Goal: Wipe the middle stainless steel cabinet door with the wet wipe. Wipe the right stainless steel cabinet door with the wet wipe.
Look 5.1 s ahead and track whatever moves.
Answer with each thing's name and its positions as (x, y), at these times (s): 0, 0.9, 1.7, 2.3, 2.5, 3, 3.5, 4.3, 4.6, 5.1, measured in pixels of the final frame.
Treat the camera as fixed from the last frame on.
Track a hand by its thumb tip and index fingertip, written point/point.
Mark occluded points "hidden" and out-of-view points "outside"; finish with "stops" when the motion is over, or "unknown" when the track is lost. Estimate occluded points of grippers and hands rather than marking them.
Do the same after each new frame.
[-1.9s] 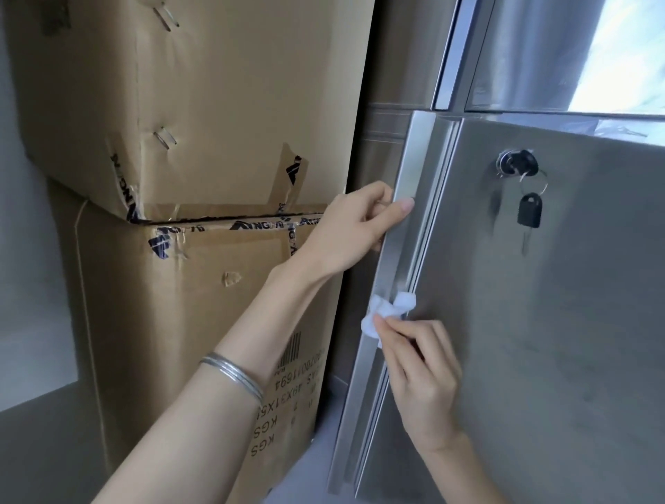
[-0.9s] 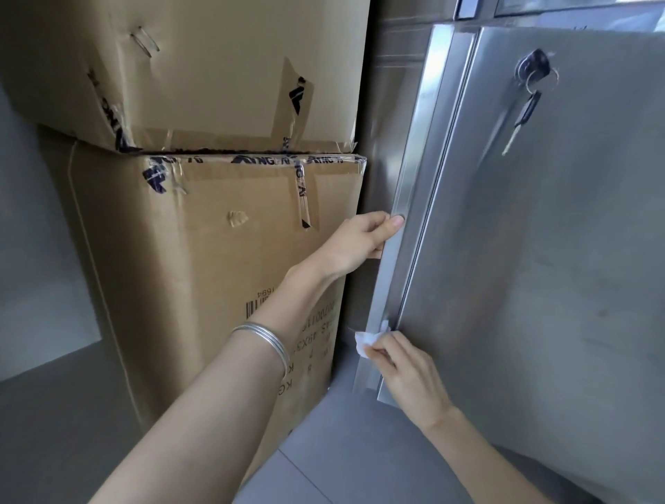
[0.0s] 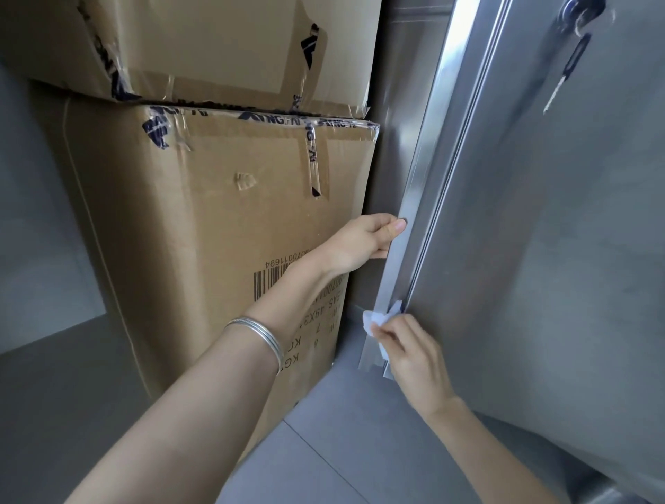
white wet wipe: (378, 321) (371, 351) (566, 319) (627, 312) (611, 310) (630, 228) hidden hidden hidden hidden
small hinged steel cabinet door with keys: (540, 223) (538, 229) (621, 229) (660, 235) (646, 236) outside outside hidden hidden hidden
left hand: (403, 222)/(393, 241) (407, 221)/(395, 248) (446, 285)/(437, 217) (521, 299)/(548, 239) (520, 294)/(549, 239) (559, 215)/(528, 221) unknown
right hand: (380, 323)/(385, 339) (380, 329)/(387, 344) (589, 318)/(576, 304) (648, 316)/(639, 299) (632, 318)/(622, 300) (647, 229)/(634, 205) unknown

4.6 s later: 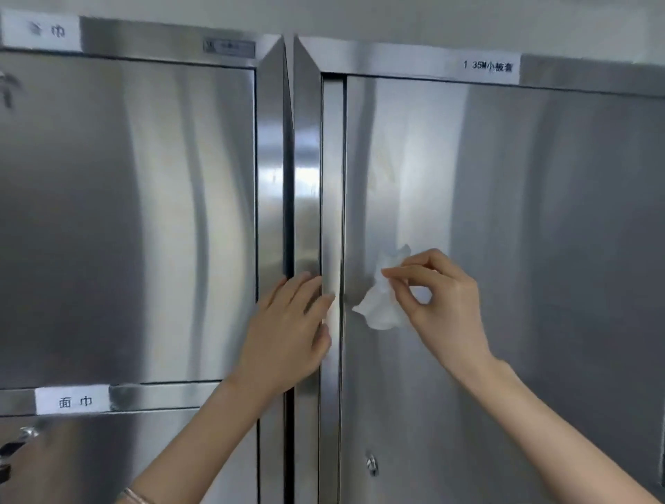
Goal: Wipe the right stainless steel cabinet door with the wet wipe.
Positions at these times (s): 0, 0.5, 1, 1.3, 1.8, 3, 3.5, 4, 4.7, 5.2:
white wet wipe: (382, 294) (329, 130) (320, 198) (330, 179) (330, 149) (329, 90) (331, 81) (329, 90) (333, 128) (333, 187)
left hand: (319, 323)/(322, 301) (299, 190)/(293, 158) (299, 187)/(287, 150) (299, 186)/(298, 142) (308, 175)/(307, 132) (305, 177)/(293, 125) (306, 178)/(292, 125) (304, 182)/(287, 132) (303, 231)/(291, 180) (308, 251)/(294, 199)
right hand: (397, 280)/(386, 272) (348, 116)/(340, 112) (319, 201)/(327, 184) (333, 182)/(330, 171) (334, 157)/(327, 139) (328, 105)/(328, 72) (307, 121)/(326, 78) (313, 128)/(325, 92) (331, 166)/(333, 138) (316, 229)/(329, 196)

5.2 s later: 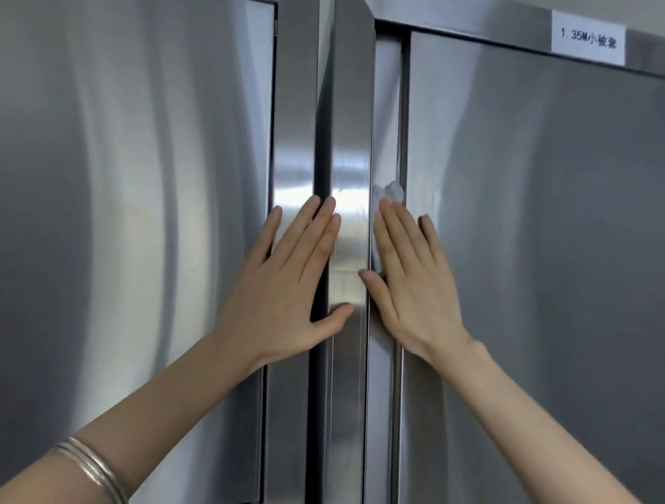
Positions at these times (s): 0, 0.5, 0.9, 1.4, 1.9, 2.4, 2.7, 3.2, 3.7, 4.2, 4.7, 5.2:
white wet wipe: (390, 195) (385, 271) (385, 306) (379, 410) (379, 462) (377, 498) (378, 457) outside outside outside outside outside
left hand: (348, 293)/(330, 211) (348, 301)/(333, 220) (333, 387)/(334, 310) (328, 472)/(345, 396) (326, 503)/(342, 426) outside/(341, 428) outside/(342, 426) outside/(339, 503) outside/(339, 503) outside/(355, 482) outside/(353, 495) outside/(352, 498)
right hand: (362, 259)/(378, 209) (361, 327)/(378, 279) (368, 367)/(378, 320) (381, 458)/(376, 414) outside/(374, 475) outside (387, 490)/(378, 456) outside outside outside outside outside

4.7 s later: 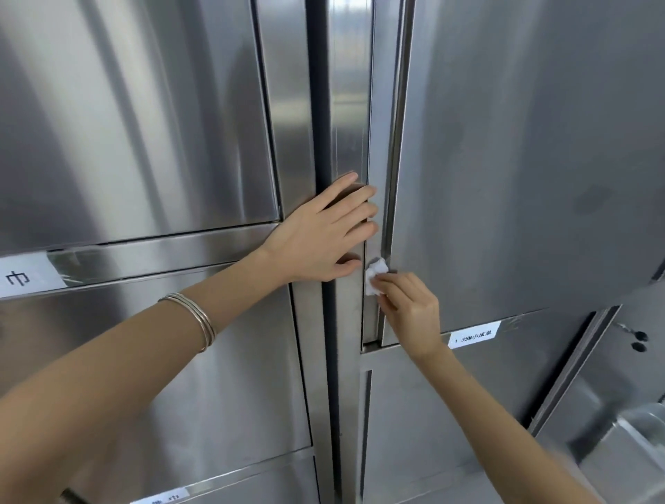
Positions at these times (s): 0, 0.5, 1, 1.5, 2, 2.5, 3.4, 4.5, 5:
white wet wipe: (375, 275) (369, 331) (369, 347) (518, 300) outside outside outside outside outside
left hand: (358, 252)/(358, 218) (360, 252)/(357, 221) (361, 249)/(357, 221) (448, 241)/(454, 235) outside outside outside outside outside
right hand: (378, 283)/(376, 280) (373, 337)/(370, 337) (376, 363)/(370, 357) (525, 314)/(522, 309) outside outside outside outside outside

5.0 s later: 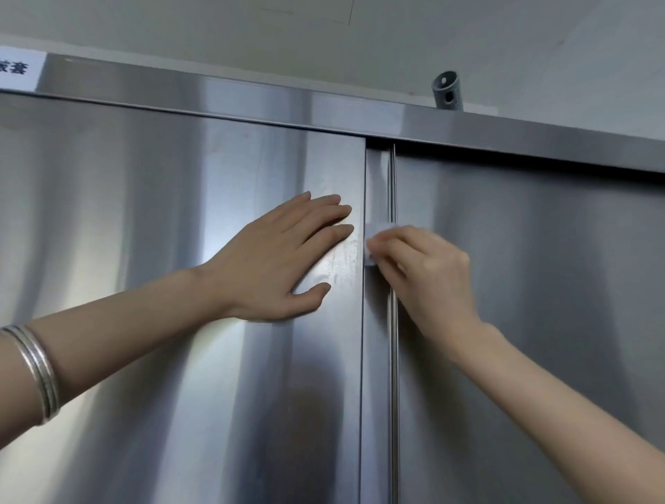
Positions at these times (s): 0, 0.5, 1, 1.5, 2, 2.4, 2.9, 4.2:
white wet wipe: (377, 241) (376, 372) (373, 472) outside outside outside outside outside
left hand: (328, 277)/(339, 223) (337, 398)/(340, 310) (335, 461)/(348, 366) outside/(333, 471) outside/(335, 478) outside/(335, 478) outside outside
right hand: (382, 247)/(378, 247) (379, 398)/(377, 372) (381, 479)/(373, 468) outside outside outside outside outside

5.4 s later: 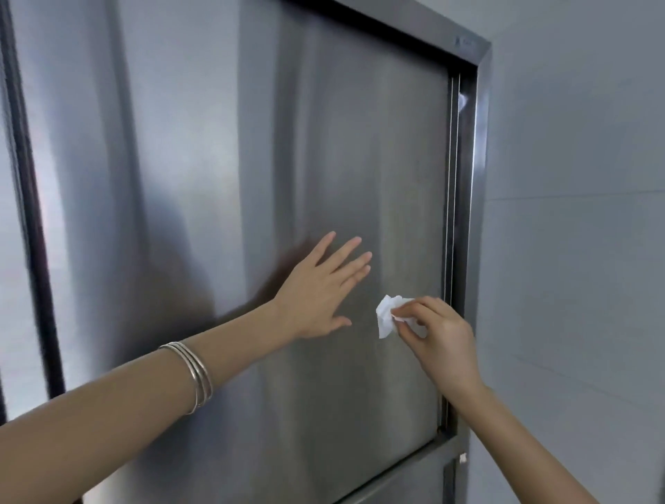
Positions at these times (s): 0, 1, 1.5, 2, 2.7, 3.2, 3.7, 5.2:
white wet wipe: (391, 314) (406, 255) (344, 255) (352, 153) (340, 82) (338, 64) (337, 160) (344, 264)
large sliding steel cabinet door: (281, 239) (266, 241) (233, 252) (215, 231) (193, 205) stops
left hand: (354, 317)/(370, 258) (287, 343)/(307, 275) (221, 355)/(244, 281) (305, 191)/(314, 141) (308, 168)/(312, 109) (310, 168)/(314, 111) (308, 165)/(310, 108) (314, 235)/(318, 178)
right hand: (399, 324)/(399, 318) (415, 258)/(413, 257) (353, 257)/(351, 257) (366, 157)/(361, 155) (349, 86)/(349, 94) (345, 80)/(337, 68) (350, 166)/(346, 161) (334, 293)/(339, 262)

